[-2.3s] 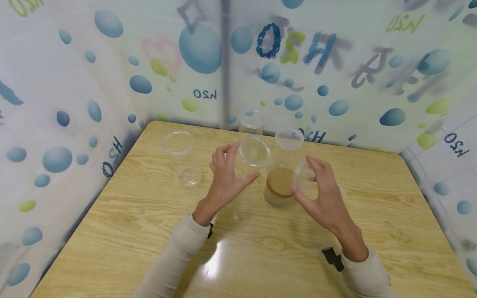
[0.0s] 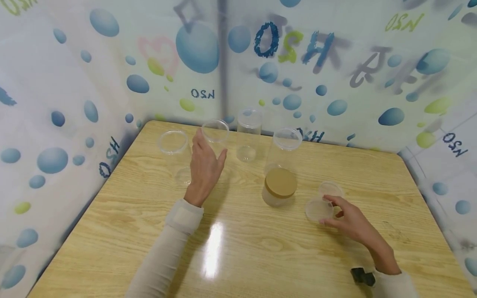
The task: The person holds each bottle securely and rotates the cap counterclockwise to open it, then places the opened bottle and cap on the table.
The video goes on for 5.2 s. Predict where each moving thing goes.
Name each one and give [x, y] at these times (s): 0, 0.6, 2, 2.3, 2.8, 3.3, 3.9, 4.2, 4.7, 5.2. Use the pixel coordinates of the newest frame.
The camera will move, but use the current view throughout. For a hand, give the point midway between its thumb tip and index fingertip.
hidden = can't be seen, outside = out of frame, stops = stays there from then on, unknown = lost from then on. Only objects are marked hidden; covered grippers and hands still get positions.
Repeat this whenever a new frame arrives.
tall clear plastic jar: [248, 137] [248, 137] [248, 137] [251, 136] [250, 139] [248, 151] [253, 164] [255, 169] [262, 176] [262, 177]
translucent round screw lid: [250, 118] [250, 118] [250, 118] [250, 118] [249, 121] [250, 133] [260, 148] [263, 152] [273, 160] [274, 161]
left hand: [209, 139] [205, 136] [243, 131] [242, 129] [243, 132] [243, 145] [250, 159] [255, 163] [261, 170] [261, 172]
right hand: [317, 208] [315, 216] [315, 215] [314, 215] [314, 216] [314, 216] [317, 209] [317, 205] [314, 181] [292, 169]

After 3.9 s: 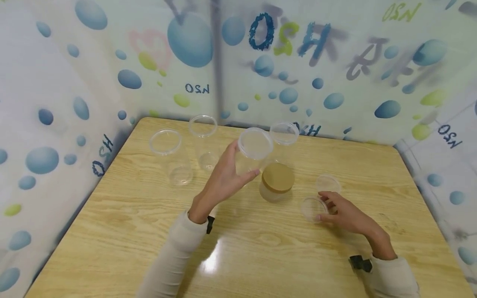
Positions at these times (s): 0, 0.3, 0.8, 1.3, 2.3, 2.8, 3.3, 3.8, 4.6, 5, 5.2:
tall clear plastic jar: [248, 161] [252, 166] [258, 173] [258, 175] [257, 179] [256, 182] stops
translucent round screw lid: [256, 144] [259, 148] [269, 156] [270, 157] [268, 163] [267, 167] stops
left hand: [246, 155] [251, 159] [257, 166] [257, 168] [261, 172] [261, 177] stops
right hand: [314, 204] [314, 199] [311, 176] [289, 165] [258, 163] [258, 170] [258, 170] [263, 165] [260, 171] stops

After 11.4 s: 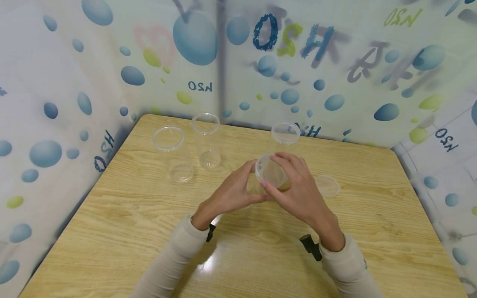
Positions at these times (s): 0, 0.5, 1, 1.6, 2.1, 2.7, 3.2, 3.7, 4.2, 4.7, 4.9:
tall clear plastic jar: [258, 185] [257, 185] [257, 184] [259, 185] [259, 186] [259, 185] [259, 185] [258, 183] [245, 175] [225, 167] [222, 167]
translucent round screw lid: [271, 171] [270, 171] [271, 170] [273, 171] [274, 173] [274, 173] [274, 173] [277, 172] [286, 169] [303, 171] [308, 171]
left hand: [263, 178] [262, 177] [262, 178] [264, 179] [265, 180] [264, 180] [264, 180] [262, 179] [245, 167] [224, 160] [220, 159]
right hand: [262, 171] [262, 172] [264, 173] [263, 171] [262, 173] [263, 172] [265, 173] [267, 171] [279, 165] [297, 165] [303, 166]

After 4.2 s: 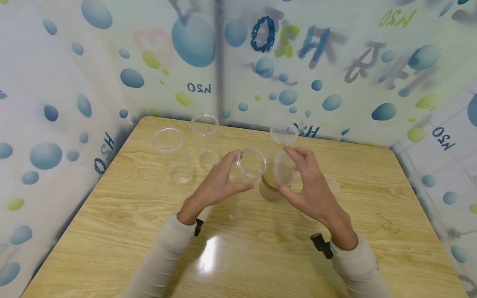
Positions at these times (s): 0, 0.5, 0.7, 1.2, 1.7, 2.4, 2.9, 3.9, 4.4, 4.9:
tall clear plastic jar: [244, 175] [224, 168] [221, 167] [211, 163] stops
translucent round screw lid: [284, 169] [301, 171] [306, 171] [323, 179] [334, 184] [345, 197] [346, 201] [344, 208] stops
left hand: [244, 168] [223, 161] [219, 160] [208, 157] [203, 156] [199, 150] [206, 151] [258, 185] [269, 184] [268, 184]
right hand: [278, 165] [295, 165] [301, 165] [316, 172] [330, 182] [339, 195] [344, 199] [340, 209] [340, 209] [344, 200]

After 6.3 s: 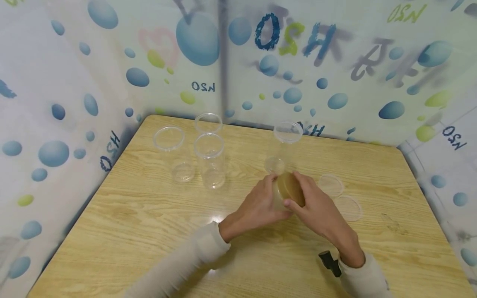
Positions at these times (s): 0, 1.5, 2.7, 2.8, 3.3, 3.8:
right hand: [285, 185] [277, 190] [279, 183] [279, 183] [279, 185] [276, 189]

